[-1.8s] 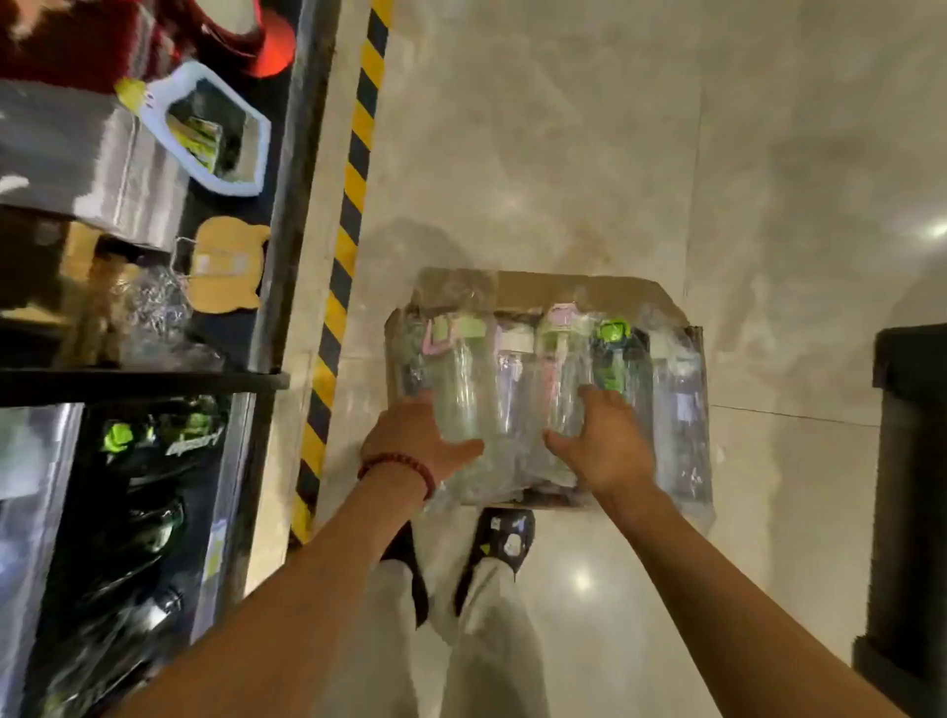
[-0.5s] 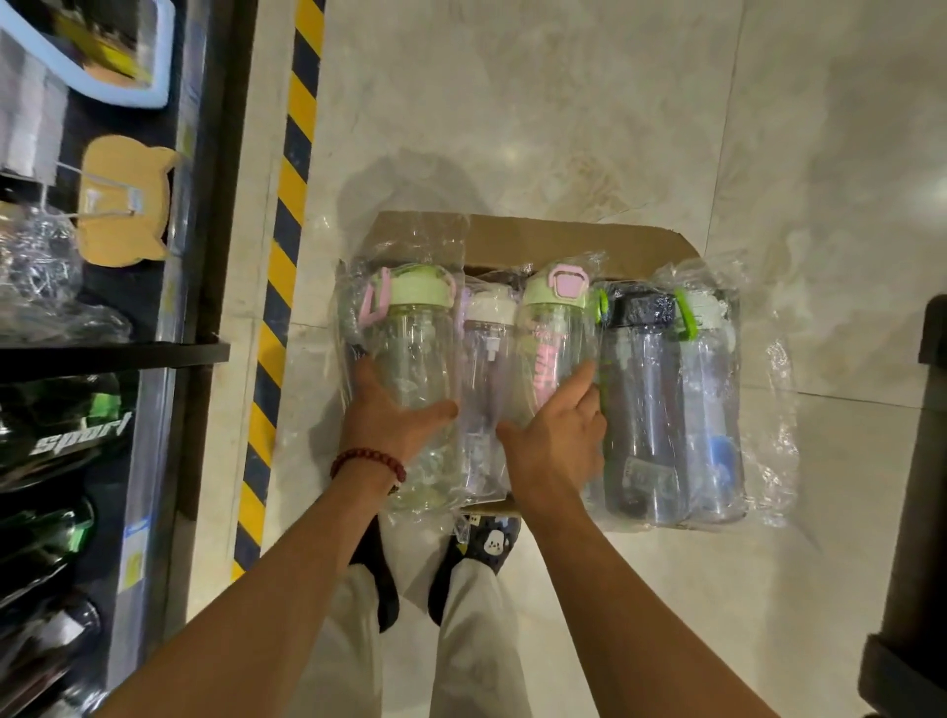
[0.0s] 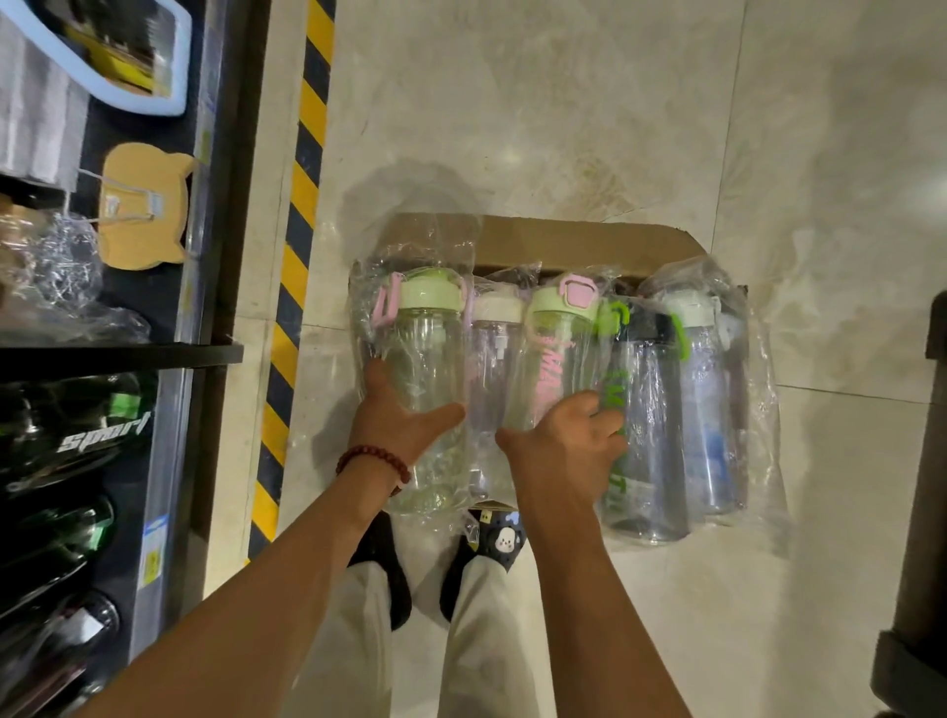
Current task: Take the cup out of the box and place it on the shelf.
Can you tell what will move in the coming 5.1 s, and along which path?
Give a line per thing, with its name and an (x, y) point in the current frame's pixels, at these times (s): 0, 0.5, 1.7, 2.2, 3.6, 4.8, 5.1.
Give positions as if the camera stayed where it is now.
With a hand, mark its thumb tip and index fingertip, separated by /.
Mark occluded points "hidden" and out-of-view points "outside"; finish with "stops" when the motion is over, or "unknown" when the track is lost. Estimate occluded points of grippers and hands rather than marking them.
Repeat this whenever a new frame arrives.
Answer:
right hand: (500, 433)/(581, 406) (494, 415)/(587, 390) unknown

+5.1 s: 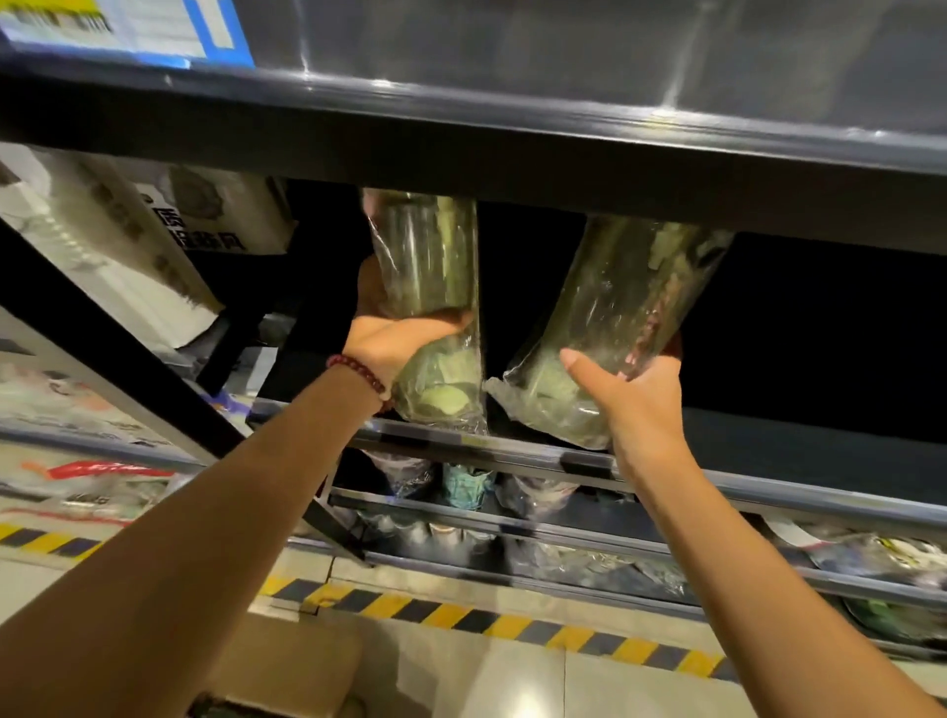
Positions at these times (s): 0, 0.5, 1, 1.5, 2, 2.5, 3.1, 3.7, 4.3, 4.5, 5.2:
clear bottle with light green lid and pink handle: (429, 289) (418, 298) (410, 273) (378, 237) (370, 238) (394, 265) stops
clear bottle with light green lid and pink handle: (621, 311) (537, 316) (524, 297) (481, 252) (466, 251) (479, 280) stops
left hand: (468, 315)/(425, 321) (454, 369)/(434, 342) (436, 342)/(403, 296) (400, 303)/(359, 254) (389, 298)/(351, 236) outside/(582, 603) unknown
right hand: (561, 350)/(604, 355) (490, 391)/(521, 376) (491, 385)/(514, 387) (456, 318)/(510, 263) (456, 321)/(512, 269) outside unknown

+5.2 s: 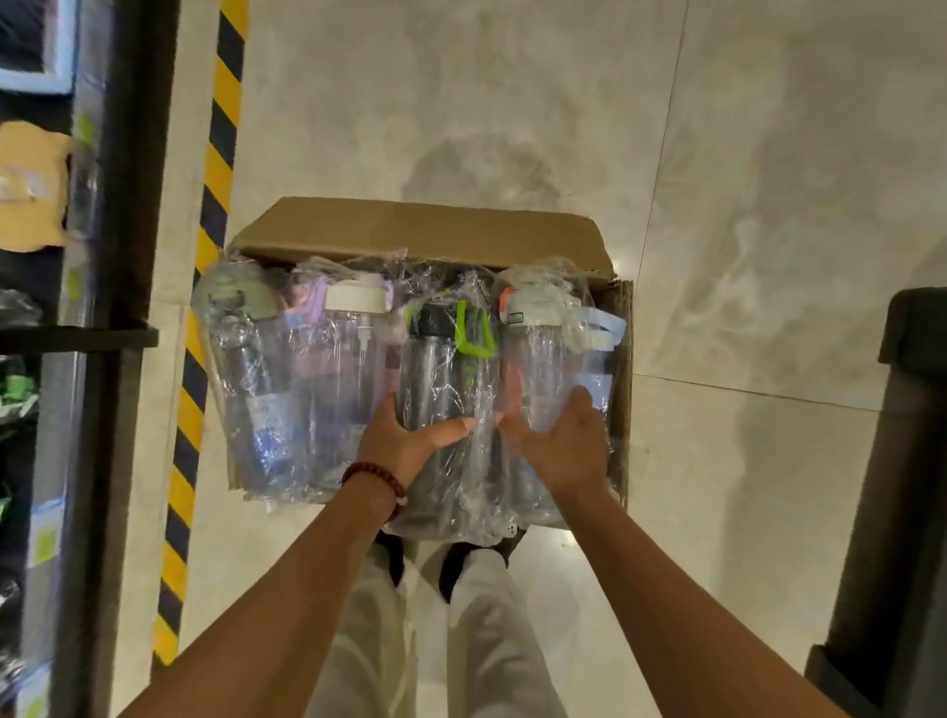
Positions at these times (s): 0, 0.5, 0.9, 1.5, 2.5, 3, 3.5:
gray bottle with black lid and lime handle: (444, 415) (409, 414) (50, 414) hidden hidden hidden hidden
clear bottle with white lid and orange lettering: (539, 392) (545, 400) (481, 423) hidden hidden hidden hidden
left hand: (489, 417)/(411, 390) (434, 420)/(364, 374) outside/(53, 317) unknown
right hand: (490, 412)/(562, 390) (491, 434)/(552, 407) (346, 579)/(464, 425) unknown

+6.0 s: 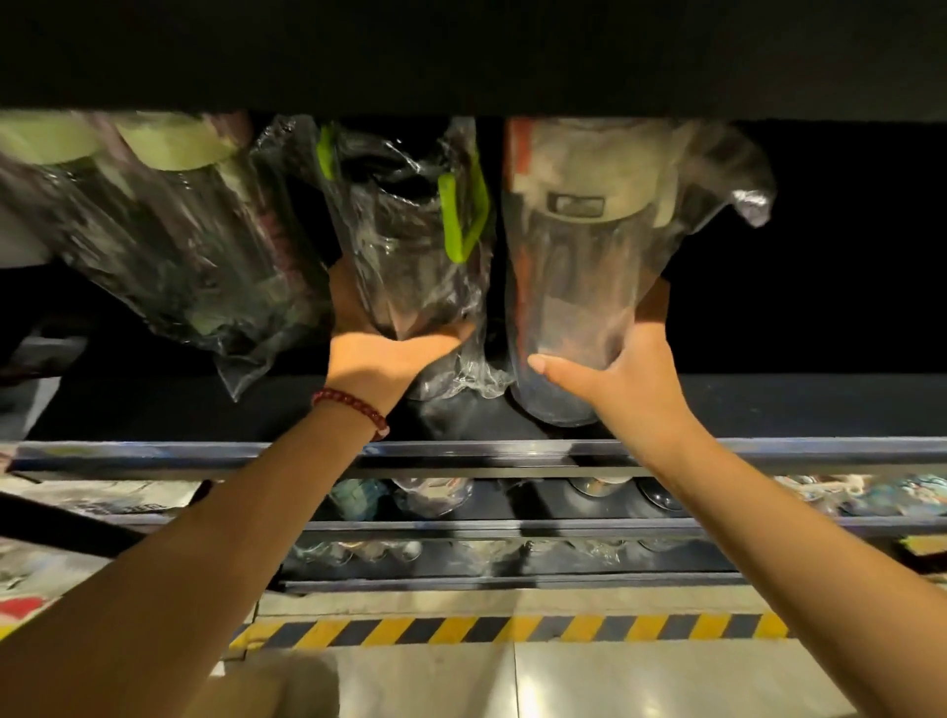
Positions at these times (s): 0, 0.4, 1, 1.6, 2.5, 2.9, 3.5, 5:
gray bottle with black lid and lime handle: (414, 259) (408, 256) (374, 213) (375, 221) hidden hidden hidden hidden
clear bottle with white lid and orange lettering: (577, 266) (575, 267) (526, 215) (518, 233) (518, 261) stops
left hand: (485, 311)/(409, 282) (442, 349)/(378, 356) (426, 313)/(350, 254) (425, 327)/(355, 267) unknown
right hand: (532, 354)/(576, 325) (532, 346)/(574, 349) (501, 306)/(528, 298) (494, 306)/(558, 256) unknown

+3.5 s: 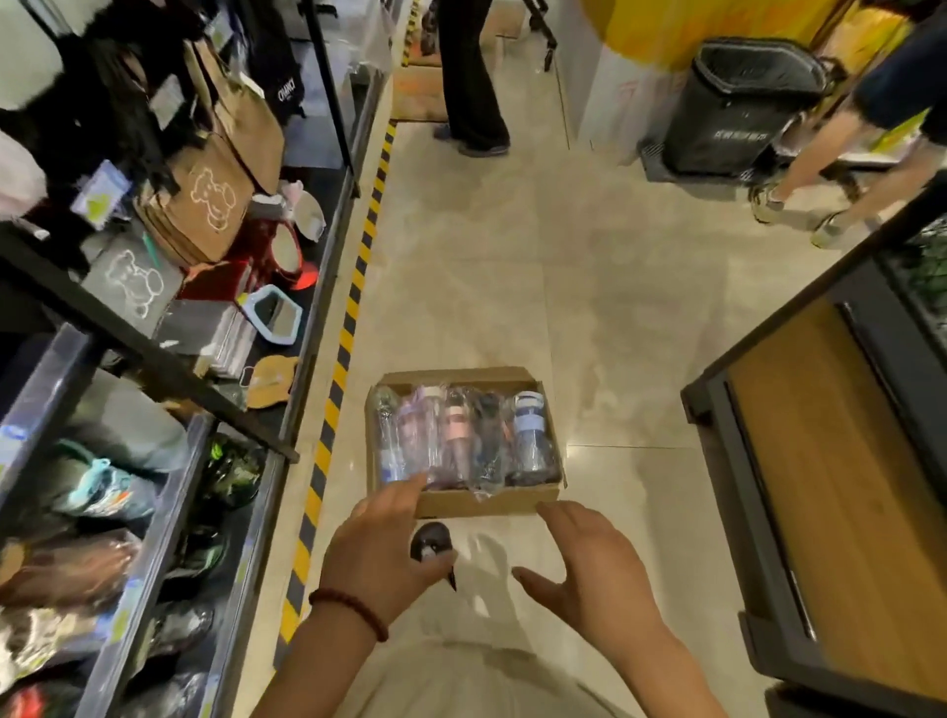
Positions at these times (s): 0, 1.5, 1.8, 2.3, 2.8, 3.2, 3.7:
clear bottle with cream lid and purple handle: (431, 432) (439, 424) (438, 402) (388, 281) (332, 242) (306, 396) outside
smoky bottle with dark gray lid: (490, 438) (488, 442) (498, 424) (514, 303) (517, 213) (447, 287) (241, 446)
left hand: (465, 546)/(434, 466) (452, 430)/(426, 427) (454, 411)/(430, 405) (418, 294)/(393, 292) (370, 263)/(321, 236) (364, 376)/(291, 383) (112, 686)/outside
right hand: (510, 578)/(530, 526) (469, 432)/(497, 429) (477, 418)/(502, 407) (485, 302)/(520, 282) (489, 212)/(517, 190) (421, 300)/(427, 256) (218, 489)/(179, 414)

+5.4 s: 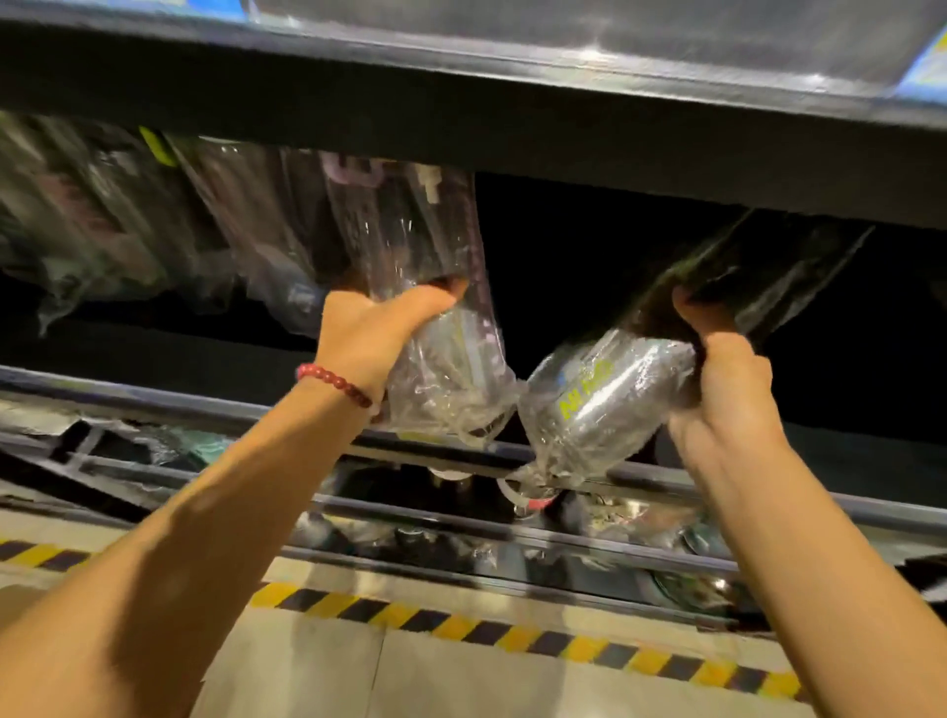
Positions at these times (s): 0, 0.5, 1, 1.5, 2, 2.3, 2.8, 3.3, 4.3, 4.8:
clear bottle with cream lid and purple handle: (429, 289) (427, 281) (424, 274) (432, 251) (434, 215) (428, 221) (410, 292) (410, 292) hidden hidden
smoky bottle with dark gray lid: (666, 348) (644, 292) (576, 279) (557, 254) (538, 211) (530, 229) (506, 300) (506, 300) hidden hidden
right hand: (661, 300)/(667, 301) (579, 315)/(645, 295) (513, 324)/(560, 310) (500, 360)/(531, 363) (488, 321)/(545, 268) (502, 329)/(552, 284) outside/(832, 715) unknown

